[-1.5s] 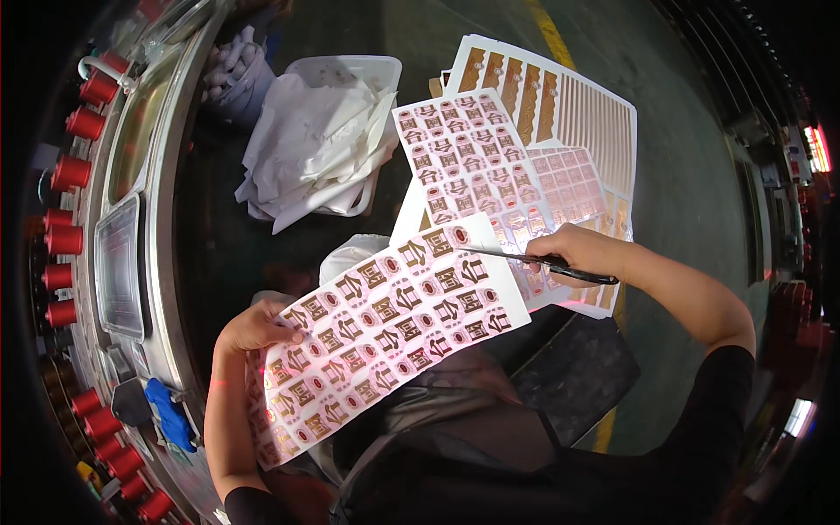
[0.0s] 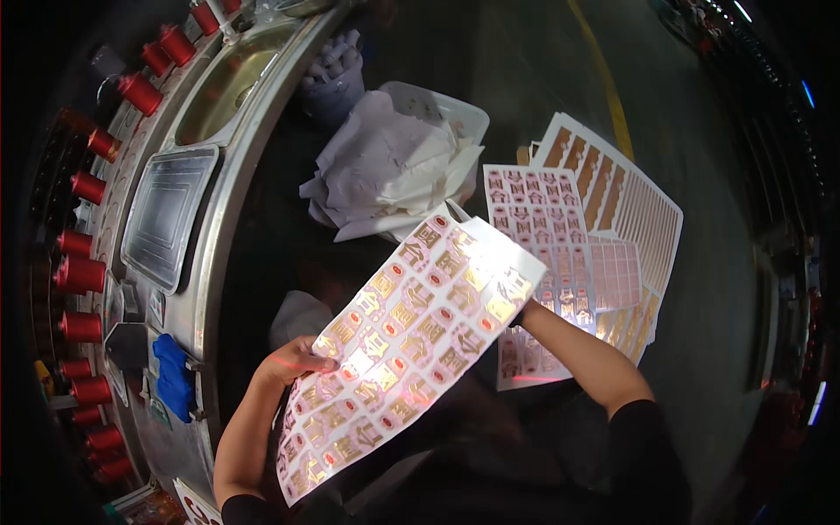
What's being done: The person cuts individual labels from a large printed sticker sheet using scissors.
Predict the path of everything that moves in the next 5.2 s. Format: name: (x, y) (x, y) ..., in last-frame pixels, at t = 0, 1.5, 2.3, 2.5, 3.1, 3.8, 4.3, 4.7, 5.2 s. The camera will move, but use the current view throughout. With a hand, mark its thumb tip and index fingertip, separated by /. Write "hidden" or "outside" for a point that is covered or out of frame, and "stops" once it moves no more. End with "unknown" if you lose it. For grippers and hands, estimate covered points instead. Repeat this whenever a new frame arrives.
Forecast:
black-handled scissors: hidden hidden (501, 272) (511, 334) (502, 347) (496, 347) (490, 353) (492, 356) (526, 369)
pink and gold label sheet: (394, 344) (356, 274) (378, 245) (404, 246) (420, 286) (422, 292) (421, 303) (428, 308) (444, 344)
left hand: (334, 367)/(344, 354) (303, 310)/(310, 297) (327, 267)/(331, 250) (347, 261)/(356, 246) (366, 281)/(376, 265) (364, 283)/(375, 264) (369, 297)/(379, 280) (384, 295)/(392, 278) (446, 314)/(453, 303)
right hand: (489, 278)/(467, 277) (400, 186)/(393, 185) (489, 285)/(487, 279) (504, 357)/(500, 345) (497, 372)/(492, 358) (493, 370)/(490, 365) (485, 376)/(482, 371) (487, 382)/(481, 371) (523, 393)/(511, 384)

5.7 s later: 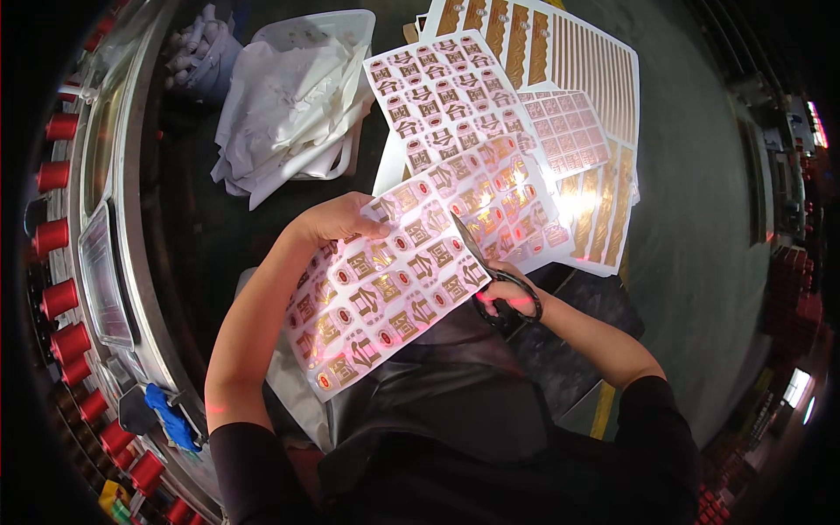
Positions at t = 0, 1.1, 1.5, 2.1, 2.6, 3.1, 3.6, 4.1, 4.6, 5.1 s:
black-handled scissors: (488, 270) (485, 264) (480, 259) (479, 252) (477, 249) (474, 237) (462, 228) (517, 213) (559, 294) (553, 290)
pink and gold label sheet: (400, 269) (396, 283) (395, 286) (395, 294) (394, 297) (395, 297) (405, 293) (405, 267) (458, 256) (509, 234)
left hand: (391, 234)/(394, 226) (392, 246)/(396, 238) (398, 248)/(402, 240) (400, 253)/(405, 249) (402, 255)/(404, 252) (405, 251)/(410, 247) (397, 247)/(406, 242) (409, 206)/(403, 208) (465, 199)/(457, 180) (518, 200)/(506, 161)
right hand: (486, 294)/(463, 281) (475, 278)/(465, 280) (475, 273)/(462, 274) (477, 272)/(458, 261) (467, 261)/(449, 255) (464, 247)/(445, 245) (446, 238)/(428, 237) (507, 223)/(501, 230) (544, 289)/(548, 288) (536, 285)/(540, 283)

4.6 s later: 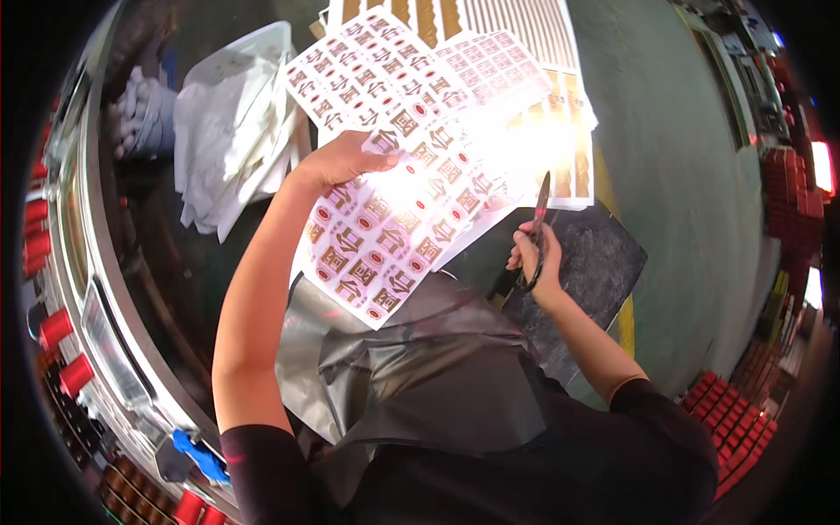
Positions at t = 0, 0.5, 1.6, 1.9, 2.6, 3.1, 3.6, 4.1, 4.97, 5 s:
black-handled scissors: (537, 234) (532, 232) (559, 223) (572, 194) (588, 98) (561, 131) outside (633, 42) (599, 96) (600, 94)
pink and gold label sheet: (394, 220) (448, 190) (520, 143) (511, 150) (535, 94) (521, 103) stops
small pink and gold label sheet piece: (483, 210) (483, 210) (444, 226) (467, 230) hidden hidden hidden hidden hidden hidden
wide pink and gold label sheet: (381, 85) (381, 85) (381, 85) (381, 85) (412, 143) (391, 146) (347, 106) (449, 92) (434, 121) (434, 120)
left hand: (401, 162)/(394, 147) (467, 149)/(444, 114) (476, 125)/(480, 106) (475, 133)/(455, 114) (436, 225)/(437, 226) (406, 231)/(399, 211) (281, 276)/(285, 252) (286, 203)/(295, 174) (331, 204)/(316, 182) (332, 201)/(317, 181)
right hand: (519, 233)/(523, 231) (512, 231)/(517, 227) (552, 215)/(548, 198) (546, 196)/(548, 166) (570, 92)/(579, 98) (550, 144)/(551, 128) outside (610, 31)/(605, 12) (589, 84)/(589, 69) (588, 83)/(588, 69)

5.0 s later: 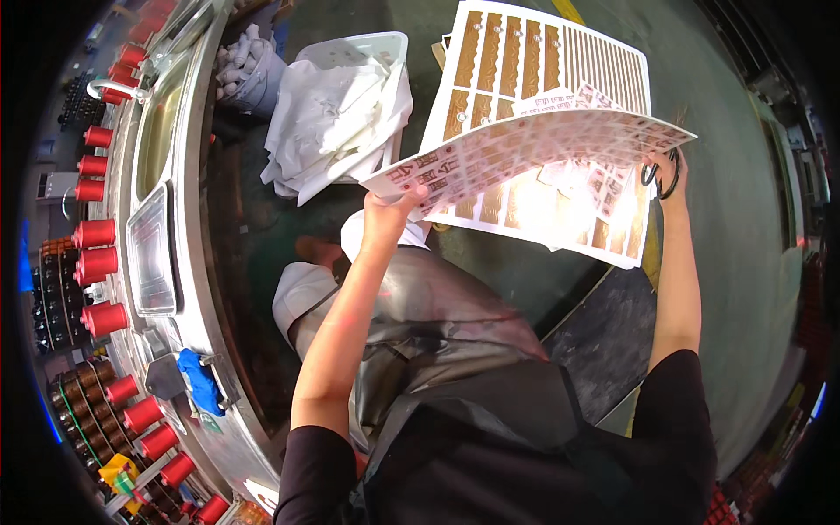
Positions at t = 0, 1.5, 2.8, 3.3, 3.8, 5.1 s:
black-handled scissors: (663, 165) (539, 180) (397, 120) (384, 129) (413, 212) hidden
wide pink and gold label sheet: (525, 155) (337, 177) (288, 205) (289, 203) (293, 198) (337, 209)
left hand: (429, 194)/(419, 174) (235, 295)/(231, 284) (253, 351)/(241, 342) (261, 335)/(267, 336) (282, 337)/(262, 327) (361, 327)/(356, 319)
right hand: (654, 154)/(657, 141) (529, 189)/(523, 182) (393, 129)/(390, 131) (379, 135)/(380, 142) (418, 233)/(402, 228) (406, 206)/(382, 206)

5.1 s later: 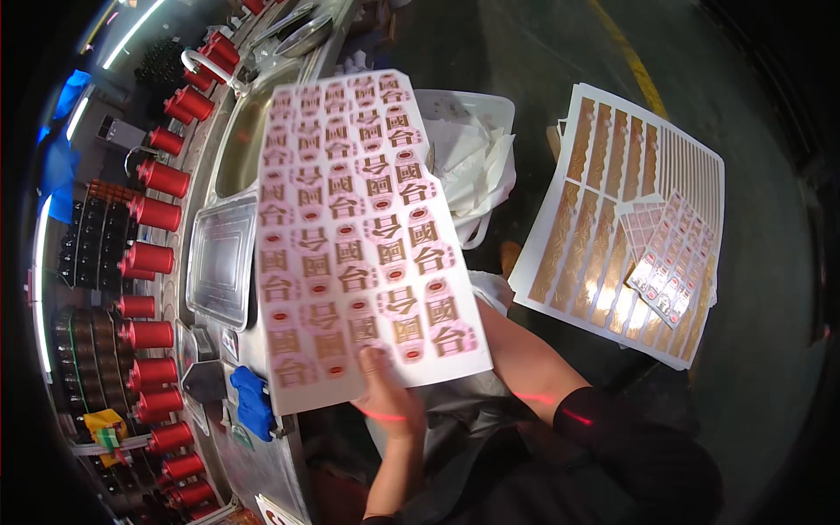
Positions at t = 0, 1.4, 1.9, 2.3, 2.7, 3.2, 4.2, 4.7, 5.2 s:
black-handled scissors: hidden hidden (472, 299) (470, 282) (463, 280) (461, 284) (454, 274) (434, 223) (417, 190)
wide pink and gold label sheet: (354, 230) (374, 170) (316, 188) (314, 202) (315, 204) (315, 212) (309, 209) (301, 171) (285, 155)
left hand: (363, 352)/(363, 343) (386, 252)/(382, 242) (336, 261)/(351, 255) (343, 279)/(352, 268) (339, 280)/(350, 269) (339, 283)/(349, 273) (342, 284)/(346, 275) (335, 233)/(345, 227) (322, 214)/(326, 205)
right hand: (449, 246)/(424, 241) (414, 179)/(396, 181) (465, 332)/(457, 315) (460, 311)/(454, 297) (459, 312)/(451, 299) (462, 311)/(455, 303) (451, 297)/(444, 292) (422, 245)/(419, 238) (406, 204)/(406, 202)

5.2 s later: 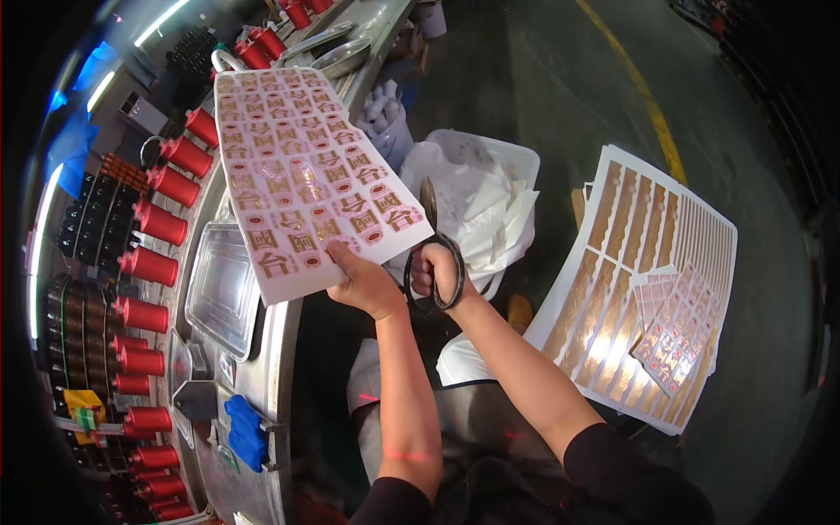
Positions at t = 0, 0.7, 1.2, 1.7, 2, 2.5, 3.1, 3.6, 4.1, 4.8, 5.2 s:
black-handled scissors: (432, 241) (554, 355) (569, 403) (564, 403) (561, 399) (557, 415) (554, 414) (570, 425) (574, 439) (569, 408) (572, 408)
wide pink and gold label sheet: (308, 175) (422, 264) (449, 316) (450, 316) (448, 319) (457, 348) (457, 357) (479, 386) (486, 387) (499, 372) (500, 371)
left hand: (332, 244)/(338, 237) (310, 371)/(300, 344) (304, 398)/(292, 362) (305, 405)/(297, 376) (306, 406)/(301, 378) (320, 419)/(317, 392) (322, 418)/(318, 396) (362, 425)/(363, 408) (372, 421)/(373, 394) (410, 387)/(415, 367) (411, 387)/(415, 366)
right hand: (418, 253)/(418, 251) (548, 381)/(537, 362) (564, 430)/(556, 412) (558, 427)/(553, 417) (554, 424)/(551, 419) (550, 434)/(546, 428) (551, 440)/(540, 429) (567, 450)/(558, 442) (559, 455)/(552, 433) (561, 426)/(555, 422) (565, 424)/(559, 419)

